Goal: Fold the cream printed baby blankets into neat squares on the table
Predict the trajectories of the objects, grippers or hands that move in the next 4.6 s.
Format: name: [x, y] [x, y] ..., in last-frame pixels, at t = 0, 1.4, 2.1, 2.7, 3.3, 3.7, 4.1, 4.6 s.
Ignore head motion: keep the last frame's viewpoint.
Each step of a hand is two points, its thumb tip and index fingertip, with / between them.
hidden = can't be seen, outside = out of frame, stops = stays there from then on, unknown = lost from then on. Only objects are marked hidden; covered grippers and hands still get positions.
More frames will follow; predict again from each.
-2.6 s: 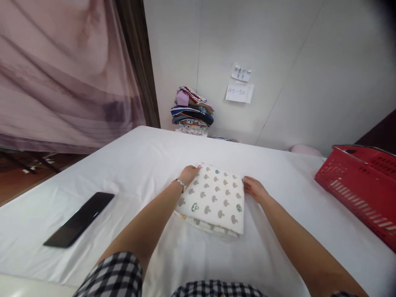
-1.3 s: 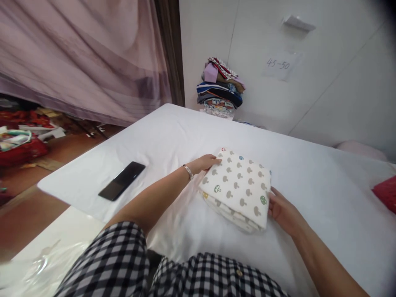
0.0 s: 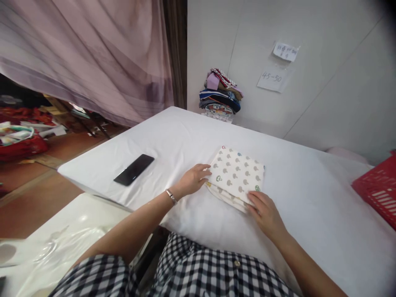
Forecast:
cream printed baby blanket: [236, 176] [236, 177] [236, 174] [237, 175] [238, 176] [236, 174] [245, 163] [258, 155]
left hand: [206, 180]/[212, 176] [215, 165]/[221, 163] [207, 186]/[215, 179] [208, 183]/[218, 179] [216, 163]/[224, 158] [223, 153]/[217, 141] [216, 179]/[210, 175] [199, 138]/[199, 141]
right hand: [249, 206]/[245, 196] [261, 194]/[255, 186] [249, 206]/[242, 196] [245, 209]/[243, 195] [258, 194]/[250, 177] [253, 168]/[249, 162] [266, 136]/[262, 134] [319, 148]/[313, 147]

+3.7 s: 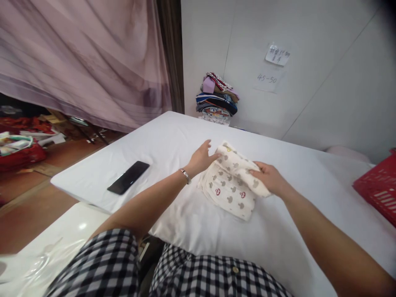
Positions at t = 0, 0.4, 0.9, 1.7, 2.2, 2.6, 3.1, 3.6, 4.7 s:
cream printed baby blanket: [233, 179] [241, 167] [254, 158] [249, 186] [244, 194] [244, 193] [250, 197] stops
left hand: [218, 158]/[212, 146] [213, 185]/[206, 180] [194, 144]/[194, 146] [210, 165]/[207, 163] [208, 164]/[203, 167] [206, 172]/[199, 166] [203, 169]/[200, 171] [206, 169]/[208, 166] [215, 160]/[212, 162]
right hand: [249, 172]/[245, 166] [261, 139]/[258, 137] [317, 149]/[310, 148] [306, 191]/[305, 193] [305, 189]/[306, 189] [304, 183]/[303, 186] [301, 184]/[304, 185] [303, 185]/[307, 187] [306, 182]/[306, 186]

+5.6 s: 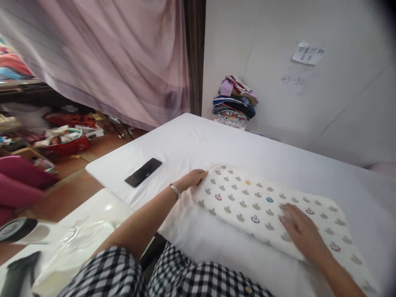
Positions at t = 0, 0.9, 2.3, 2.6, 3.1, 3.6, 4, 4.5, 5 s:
cream printed baby blanket: [266, 210] [265, 210] [267, 211] [267, 210] [266, 207] [260, 210] [258, 208] [246, 204] [245, 204]
left hand: [208, 172]/[209, 178] [201, 187]/[203, 183] [204, 190]/[204, 184] [203, 192]/[202, 188] [200, 191]/[197, 192] [206, 182]/[202, 187] [202, 175]/[200, 169] [194, 174]/[190, 168] [227, 171]/[228, 171]
right hand: [287, 219]/[285, 207] [265, 217]/[264, 206] [213, 166]/[213, 161] [213, 166]/[214, 167] [211, 165]/[212, 167] [213, 178]/[214, 167] [220, 182]/[226, 173] [252, 183]/[247, 177] [263, 184]/[261, 186]

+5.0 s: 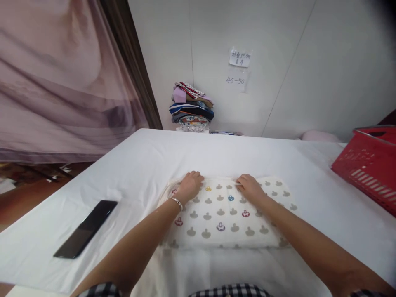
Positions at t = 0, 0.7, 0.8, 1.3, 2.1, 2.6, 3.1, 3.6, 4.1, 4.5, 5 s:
left hand: [201, 183]/[203, 183] [199, 181]/[201, 180] [199, 181]/[201, 181] [200, 186]/[203, 188] [206, 181]/[205, 184] [206, 182]/[204, 185] [204, 178]/[204, 180] [209, 184]/[208, 183] [207, 180]/[205, 181] stops
right hand: [237, 184]/[237, 186] [238, 183]/[236, 184] [239, 183]/[235, 182] [238, 186]/[235, 187] [238, 184]/[238, 187] [238, 184]/[238, 188] [236, 179]/[234, 180] [237, 187]/[239, 186] [236, 181]/[237, 180] [237, 183]/[234, 177] [234, 180]/[234, 180]

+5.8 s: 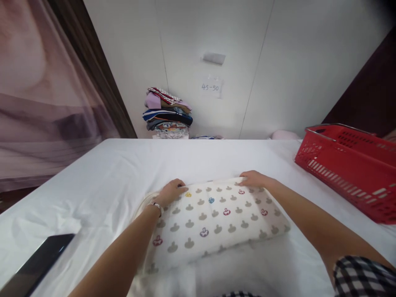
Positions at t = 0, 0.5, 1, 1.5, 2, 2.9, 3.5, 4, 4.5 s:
left hand: [186, 188]/[185, 189] [186, 187]/[185, 189] [186, 186]/[185, 188] [186, 187]/[185, 189] [186, 187]/[185, 188] [160, 200]/[159, 198] [154, 195]/[150, 198] [152, 201]/[145, 205] [152, 200]/[144, 203]
right hand: [241, 184]/[240, 180] [240, 179]/[240, 176] [228, 197]/[226, 184] [243, 186]/[244, 177] [234, 188]/[234, 178] unknown

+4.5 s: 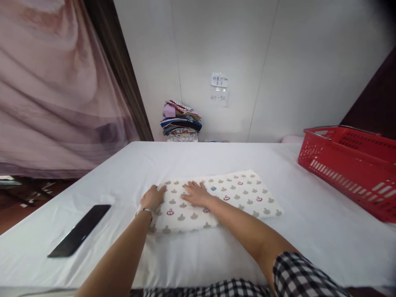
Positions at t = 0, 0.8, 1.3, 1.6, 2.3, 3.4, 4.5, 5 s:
left hand: [165, 185]/[159, 189] [166, 184]/[159, 188] [166, 186]/[160, 189] [165, 186]/[159, 190] [165, 186]/[160, 189] [167, 184]/[162, 186] [167, 196]/[164, 189] [159, 193]/[162, 202]
right hand: [181, 197]/[183, 186] [251, 192]/[254, 184] [255, 171]/[254, 175] [253, 173]/[254, 175] [253, 171]/[255, 174] [218, 192]/[219, 182] [208, 208]/[208, 196] [177, 210]/[181, 195]

